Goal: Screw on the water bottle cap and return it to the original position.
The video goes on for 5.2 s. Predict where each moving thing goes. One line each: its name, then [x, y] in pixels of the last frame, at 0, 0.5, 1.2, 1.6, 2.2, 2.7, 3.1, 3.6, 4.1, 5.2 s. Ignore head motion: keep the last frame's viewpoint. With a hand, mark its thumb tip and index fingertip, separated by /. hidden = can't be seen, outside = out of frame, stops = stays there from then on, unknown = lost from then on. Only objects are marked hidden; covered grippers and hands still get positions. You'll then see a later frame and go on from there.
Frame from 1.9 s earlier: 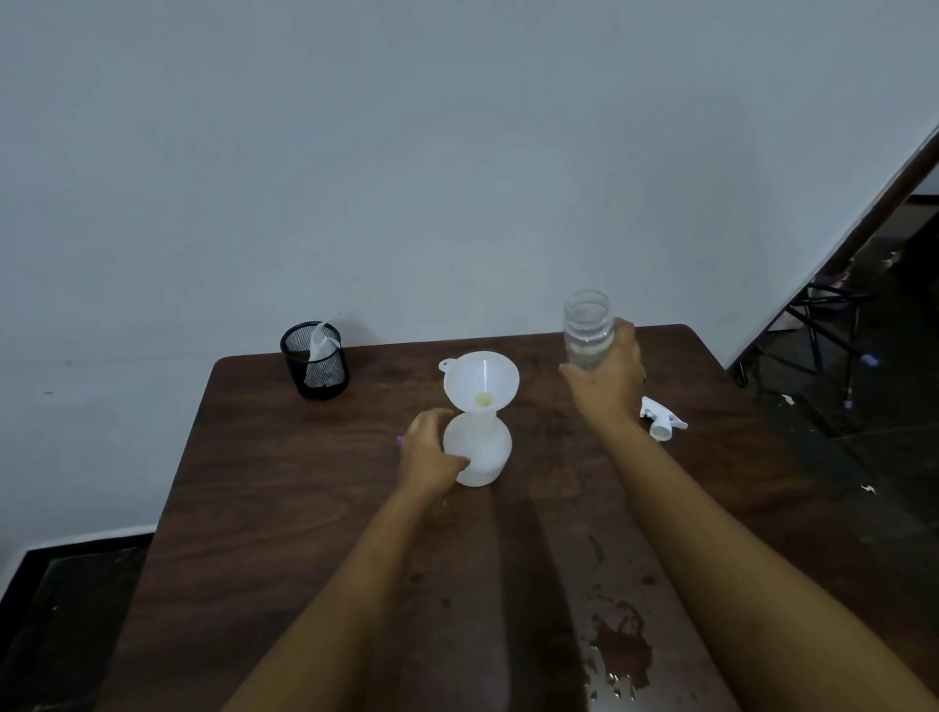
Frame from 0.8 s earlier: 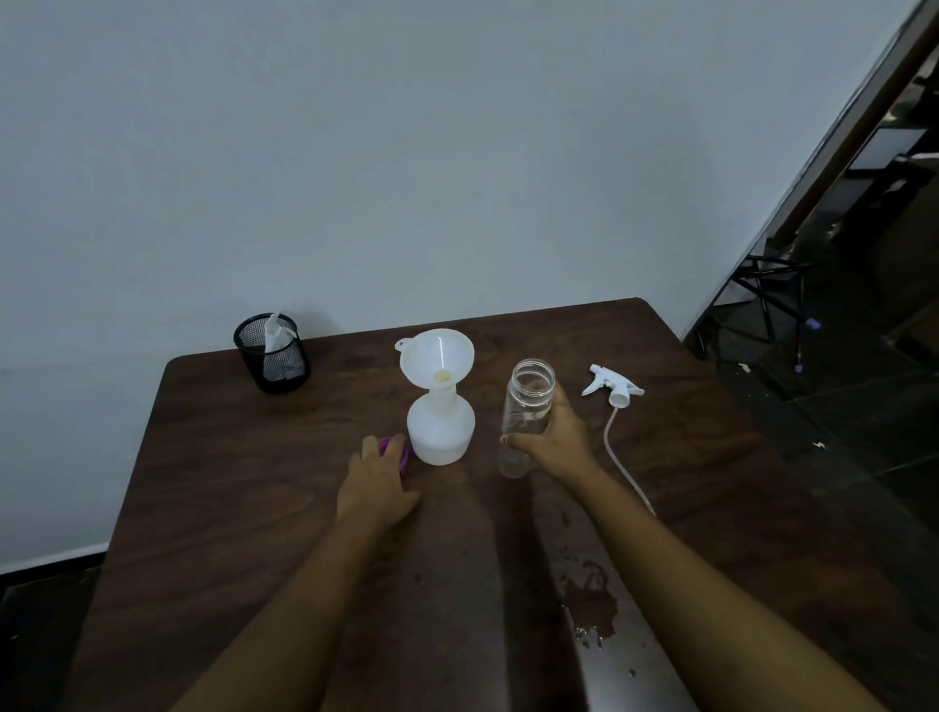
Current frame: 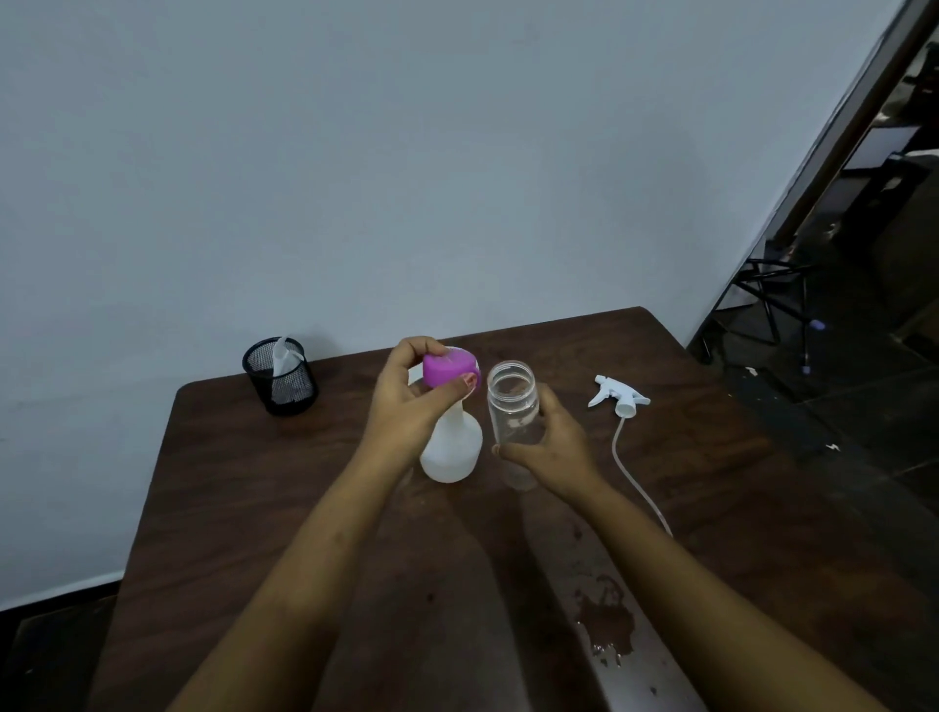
clear plastic water bottle: [516, 426] [525, 390] [514, 365] [463, 375] [405, 355] [422, 394] [422, 336] [450, 343] [441, 405] [410, 360]
purple bottle cap: [450, 370] [457, 330] [418, 282] [353, 271] [291, 214] [284, 216] [299, 235] [310, 241] [337, 261] [344, 276]
left hand: [474, 383]/[452, 353] [500, 352]/[479, 298] [466, 283]/[447, 284] [424, 314]/[423, 284] [369, 194]/[362, 243] [385, 242]/[385, 243] [363, 235]/[337, 274] [365, 227]/[333, 281] [384, 236]/[362, 286] [388, 241]/[364, 305]
right hand: [493, 448]/[509, 391] [493, 408]/[510, 342] [472, 374]/[512, 325] [426, 394]/[460, 339] [350, 345]/[390, 301] [379, 340]/[372, 339] [379, 345]/[418, 294] [390, 341]/[416, 300] [394, 335]/[379, 358] [369, 361]/[412, 323]

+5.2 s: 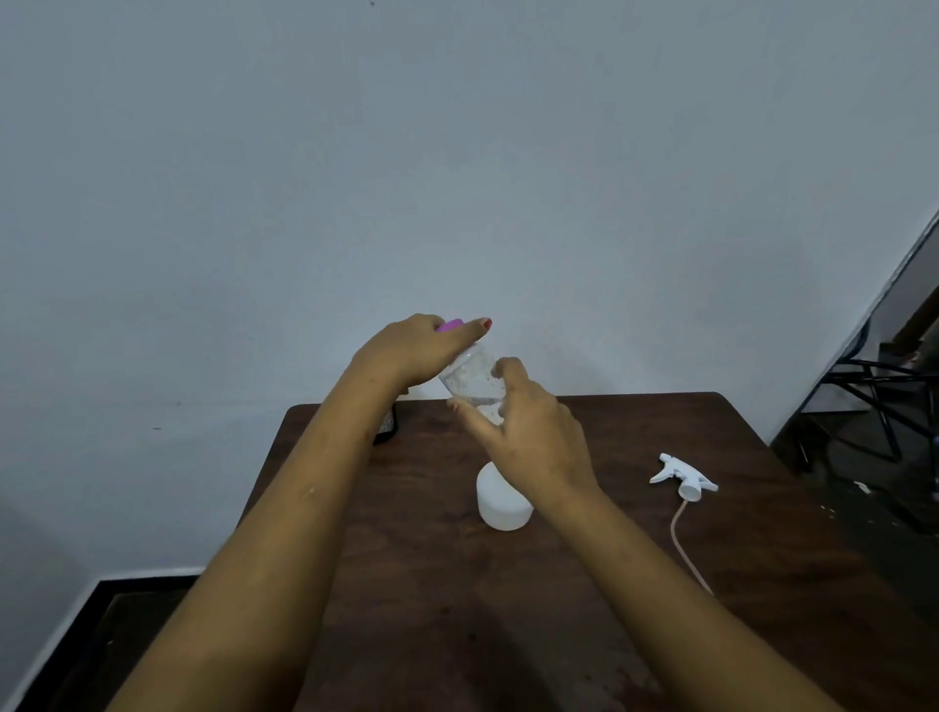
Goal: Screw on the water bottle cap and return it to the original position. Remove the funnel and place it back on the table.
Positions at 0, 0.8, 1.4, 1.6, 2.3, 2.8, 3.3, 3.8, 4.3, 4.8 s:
clear plastic water bottle: [487, 399] [501, 441] [487, 421] [486, 426] [418, 386] [435, 399] [445, 385] stops
purple bottle cap: [452, 327] [456, 331] [468, 311] [465, 318] [415, 302] [428, 362] [441, 342] stops
left hand: [483, 306]/[457, 353] [479, 331]/[486, 340] [490, 270]/[479, 282] [487, 301]/[481, 306] [431, 394]/[420, 350] [450, 409]/[420, 376] [460, 394]/[435, 369] [448, 416]/[408, 357] [517, 466]/[503, 437] [514, 470]/[500, 444]
right hand: [456, 395]/[493, 371] [468, 371]/[465, 388] [458, 352]/[462, 359] [458, 357]/[457, 363] [410, 351]/[408, 342] [528, 400]/[518, 391] [512, 434]/[511, 422] [538, 403]/[529, 407] [527, 415]/[525, 414] [538, 409]/[533, 408]

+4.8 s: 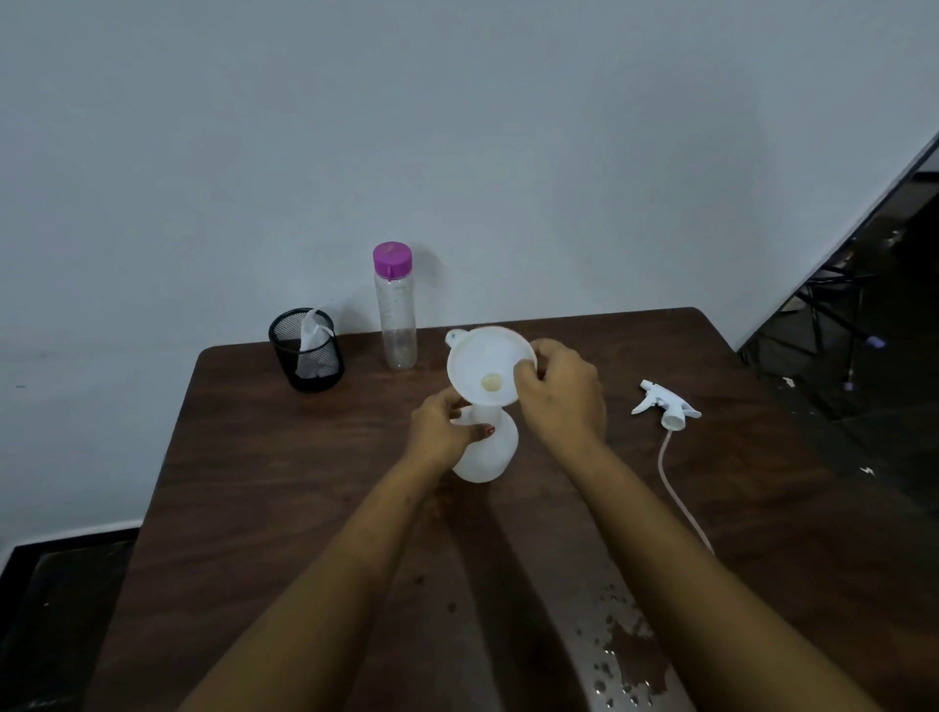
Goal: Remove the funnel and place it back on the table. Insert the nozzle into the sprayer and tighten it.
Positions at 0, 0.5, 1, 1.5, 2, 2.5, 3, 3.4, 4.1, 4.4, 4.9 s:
white plastic funnel: [491, 367] [504, 346] [525, 270] [552, 266] [525, 320] [509, 352] stops
white trigger nozzle with tube: [668, 404] [668, 404] [668, 404] [668, 404] [668, 404] [668, 404] [668, 404] [661, 400] [599, 279] [627, 197] [618, 161]
left hand: [494, 424]/[474, 392] [499, 397]/[428, 284] [560, 298]/[498, 230] [568, 299]/[497, 262] [462, 367]/[454, 342] [459, 378]/[454, 352] [449, 408]/[445, 380] [445, 430]/[441, 398] [467, 427]/[459, 387] [479, 429]/[462, 385] [487, 422]/[474, 378]
right hand: [527, 357]/[518, 353] [534, 353]/[522, 351] [577, 282]/[528, 291] [572, 286]/[564, 286] [541, 309]/[534, 302] [521, 333]/[512, 329] [603, 379]/[609, 356] [651, 407]/[668, 392] [588, 302]/[614, 290] [587, 227]/[605, 205] [586, 213]/[587, 203]

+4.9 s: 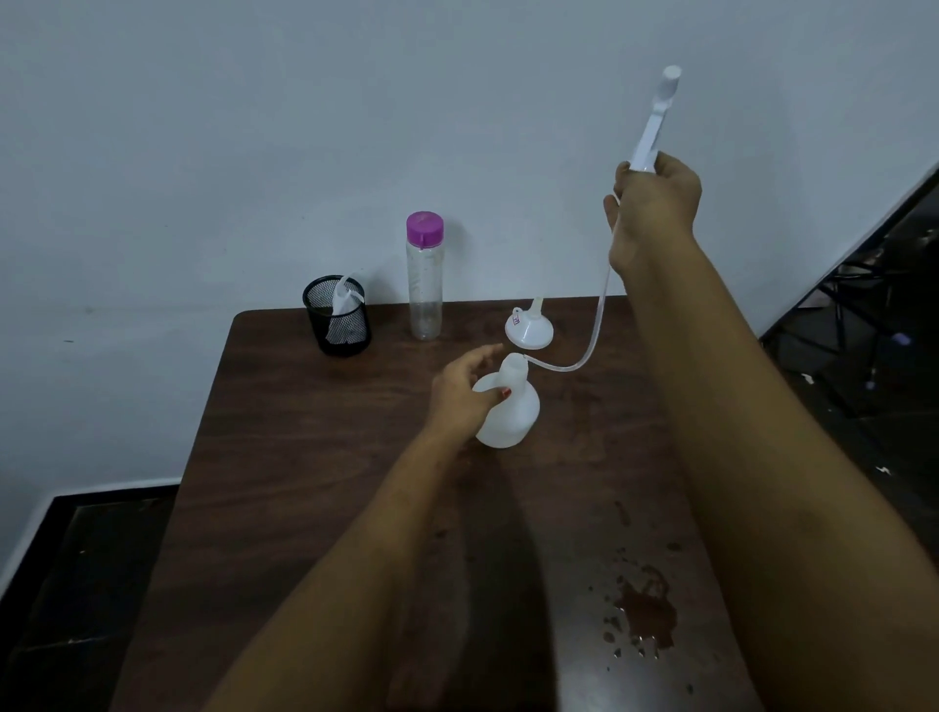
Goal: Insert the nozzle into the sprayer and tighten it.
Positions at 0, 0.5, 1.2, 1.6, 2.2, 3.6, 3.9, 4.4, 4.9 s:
white trigger nozzle with tube: [653, 131] [609, 125] [588, 129] [611, 130] [645, 159] [522, 345] [510, 346] stops
left hand: [510, 384]/[500, 343] [512, 385]/[506, 352] [527, 372]/[520, 357] [522, 362]/[513, 355] [514, 347]/[519, 350] [517, 367]/[502, 349] [516, 385]/[507, 358] [523, 381]/[513, 362] [517, 393]/[515, 361]
right hand: [619, 181]/[620, 172] [592, 169]/[589, 168] [583, 179]/[573, 174] [578, 173]/[661, 155] [622, 201]/[683, 141] [510, 358]/[522, 347] [499, 357]/[516, 339] [501, 364]/[511, 321] [488, 360]/[538, 325]

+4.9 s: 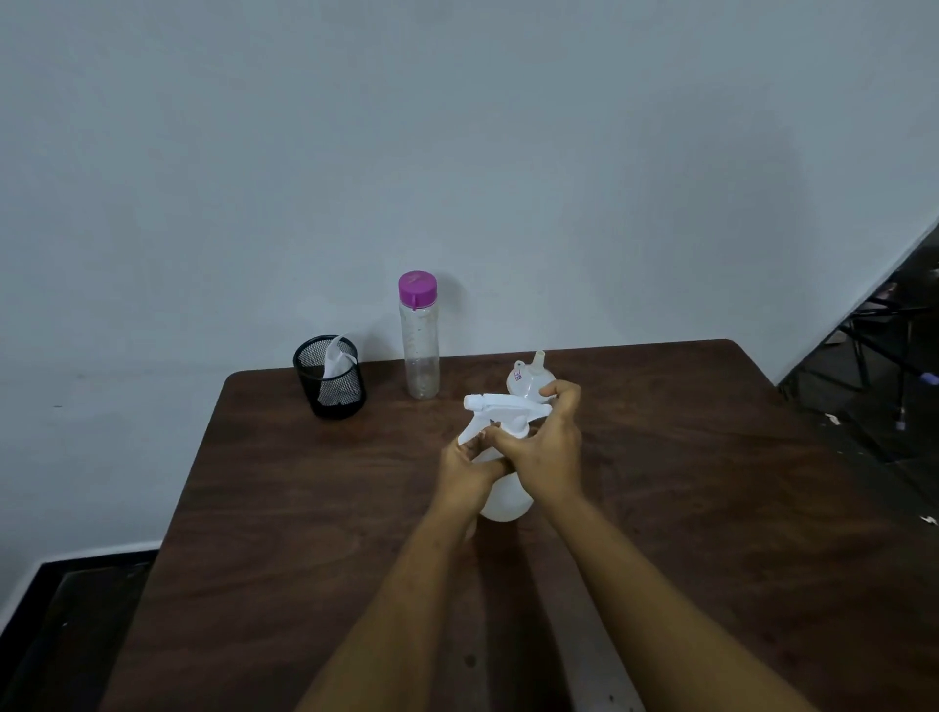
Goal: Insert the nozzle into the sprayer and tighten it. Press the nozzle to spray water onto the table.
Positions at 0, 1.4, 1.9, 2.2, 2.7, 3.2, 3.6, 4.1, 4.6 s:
white trigger nozzle with tube: [503, 411] [506, 406] [508, 406] [512, 405] [516, 406] [523, 405] [632, 398] [817, 527] [916, 637]
white spray bottle body: [505, 489] [512, 485] [511, 486] [513, 487] [517, 490] [517, 487] [588, 512] outside outside
left hand: [518, 461]/[514, 426] [524, 457]/[517, 427] [511, 460]/[515, 426] [520, 453]/[520, 429] [532, 472]/[516, 446] [521, 464]/[515, 446] [618, 536]/[586, 457] outside/[754, 608] outside/[825, 699]
right hand: [485, 427]/[537, 388] [504, 443]/[519, 412] [493, 448]/[503, 412] [493, 440]/[507, 421] [506, 445]/[506, 421] [510, 436]/[524, 417] [590, 442]/[619, 406] [754, 538]/[759, 518] [880, 605]/[856, 595]

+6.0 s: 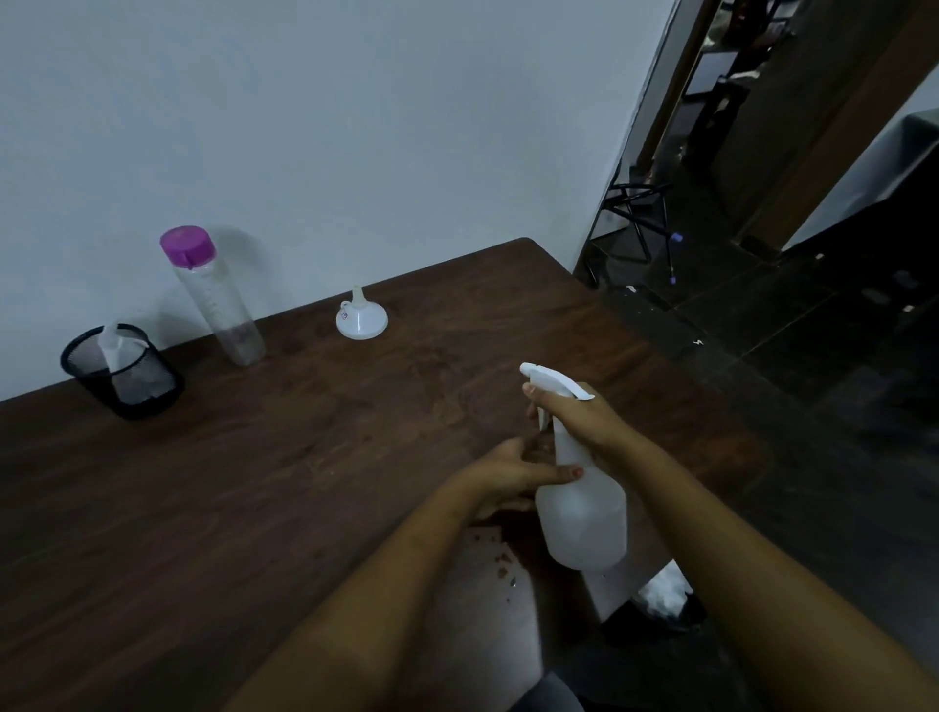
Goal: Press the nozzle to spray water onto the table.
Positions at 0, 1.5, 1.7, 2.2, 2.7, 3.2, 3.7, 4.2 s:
white trigger nozzle with tube: [555, 383] [293, 470] [281, 495] [284, 500] [266, 504] [276, 510] [320, 464] [365, 432]
white spray bottle body: [582, 512] [392, 568] [384, 579] [400, 572] [413, 552] [429, 538] [454, 536] [473, 523]
left hand: [589, 470]/[571, 450] [224, 539]/[215, 509] [231, 516]/[238, 486] [199, 493]/[233, 541] [435, 567]/[393, 516] [423, 515]/[402, 502] [456, 513]/[436, 498] [489, 505]/[465, 479]
right hand: [523, 385]/[519, 393] [263, 494]/[282, 538] [244, 520]/[270, 562] [243, 527]/[264, 552] [227, 537]/[257, 529] [243, 545]/[273, 539] [284, 481]/[297, 484] [328, 460]/[336, 455]

